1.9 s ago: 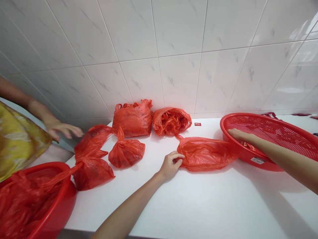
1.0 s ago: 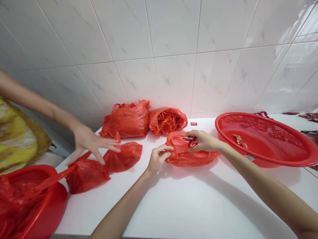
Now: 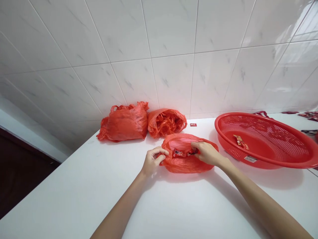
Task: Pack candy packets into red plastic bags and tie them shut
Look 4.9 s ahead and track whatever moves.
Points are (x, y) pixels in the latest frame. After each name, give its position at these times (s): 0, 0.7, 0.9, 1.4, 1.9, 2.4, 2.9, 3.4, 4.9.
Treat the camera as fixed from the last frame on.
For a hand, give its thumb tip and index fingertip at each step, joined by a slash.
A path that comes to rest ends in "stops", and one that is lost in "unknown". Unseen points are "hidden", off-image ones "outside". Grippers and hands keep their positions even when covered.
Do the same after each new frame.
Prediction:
red and gold candy packet with wedding couple: (192, 151) (190, 155) (186, 160) (183, 157) (183, 154) (185, 156) (191, 160) (184, 154) hidden
red candy packet with black character: (179, 153) (179, 153) (179, 153) (179, 153) (179, 153) (179, 153) (179, 153) (179, 153) (188, 146)
left hand: (164, 156)/(168, 156) (185, 155)/(186, 149) (183, 152)/(184, 154) (178, 149)/(178, 159) (176, 148)/(180, 154) (189, 162)/(186, 157) (192, 172)/(190, 169) (186, 172)/(185, 181) (183, 147)/(182, 141)
right hand: (197, 153)/(196, 153) (185, 159)/(187, 154) (187, 156)/(186, 155) (189, 153)/(187, 155) (191, 154)/(188, 151) (192, 150)/(191, 148) (194, 150)/(195, 150) (192, 152)/(191, 147) (189, 158)/(185, 156)

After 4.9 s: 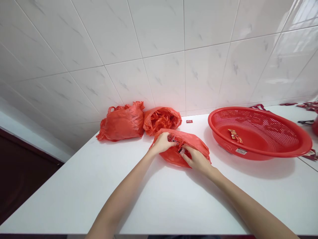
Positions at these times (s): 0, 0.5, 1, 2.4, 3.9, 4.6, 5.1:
red candy packet with black character: (175, 141) (178, 148) (176, 150) (179, 145) (181, 144) (180, 146) (178, 148)
left hand: (177, 144)/(176, 138) (180, 147)/(178, 140) (181, 141)/(177, 149) (180, 139)/(179, 150) (184, 145)/(180, 153) (184, 148)/(182, 151) (185, 148)/(180, 153)
right hand: (183, 153)/(179, 151) (180, 151)/(182, 150) (177, 154)/(178, 161) (180, 149)/(180, 155) (183, 146)/(185, 148) (181, 150)/(186, 152) (178, 155)/(186, 154)

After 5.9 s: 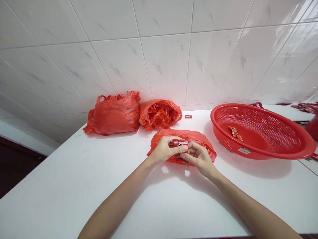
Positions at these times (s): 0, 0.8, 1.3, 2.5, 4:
red plastic bag with handles: (183, 147) (183, 147) (183, 147) (184, 148) (177, 159)
left hand: (190, 149)/(183, 151) (187, 144)/(185, 149) (188, 146)/(184, 150) (168, 138)/(172, 134) (161, 132)/(163, 119)
right hand: (181, 155)/(187, 155) (184, 151)/(187, 152) (184, 149)/(188, 155) (197, 142)/(194, 143) (202, 122)/(201, 120)

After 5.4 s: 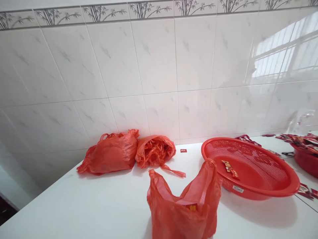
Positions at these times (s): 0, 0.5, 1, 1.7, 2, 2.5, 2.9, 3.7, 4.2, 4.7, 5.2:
red plastic bag with handles: (184, 209) (184, 209) (184, 209) (174, 175) (170, 175) (163, 191) (167, 191) (177, 193) (184, 191) (181, 193) (181, 193)

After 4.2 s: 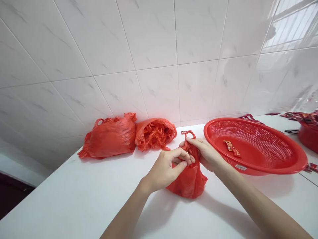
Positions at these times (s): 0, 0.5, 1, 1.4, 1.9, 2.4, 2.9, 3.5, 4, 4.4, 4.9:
red plastic bag with handles: (188, 175) (185, 177) (184, 177) (184, 176) (183, 175) (180, 176) (170, 171) (167, 166) (180, 177) (180, 172) (178, 199)
left hand: (187, 164)/(192, 167) (184, 165)/(187, 165) (183, 162)/(185, 155) (184, 162)/(189, 144) (182, 156)/(184, 144) (179, 148)/(177, 141) (159, 140)/(160, 138) (150, 135)/(151, 136) (179, 151)/(180, 145) (189, 162)/(185, 141) (174, 150)/(174, 139)
right hand: (184, 137)/(180, 147) (183, 138)/(182, 148) (185, 138)/(183, 146) (183, 141)/(186, 154) (186, 144)/(184, 155) (187, 150)/(180, 148) (188, 173)/(183, 182) (191, 165)/(190, 169) (191, 150)/(188, 142) (192, 153)/(184, 151) (169, 189)/(165, 153)

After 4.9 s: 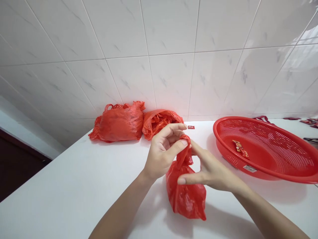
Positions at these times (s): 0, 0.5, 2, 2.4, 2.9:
red plastic bag with handles: (186, 189) (177, 171) (180, 183) (181, 171) (177, 184)
left hand: (186, 140)/(188, 129) (158, 121)/(153, 113) (164, 130)/(166, 120) (172, 130)/(173, 124) (168, 129)/(165, 117)
right hand: (176, 178)/(174, 143) (187, 166)/(171, 146) (183, 174)/(174, 162) (180, 170)/(170, 156) (176, 169)/(173, 168)

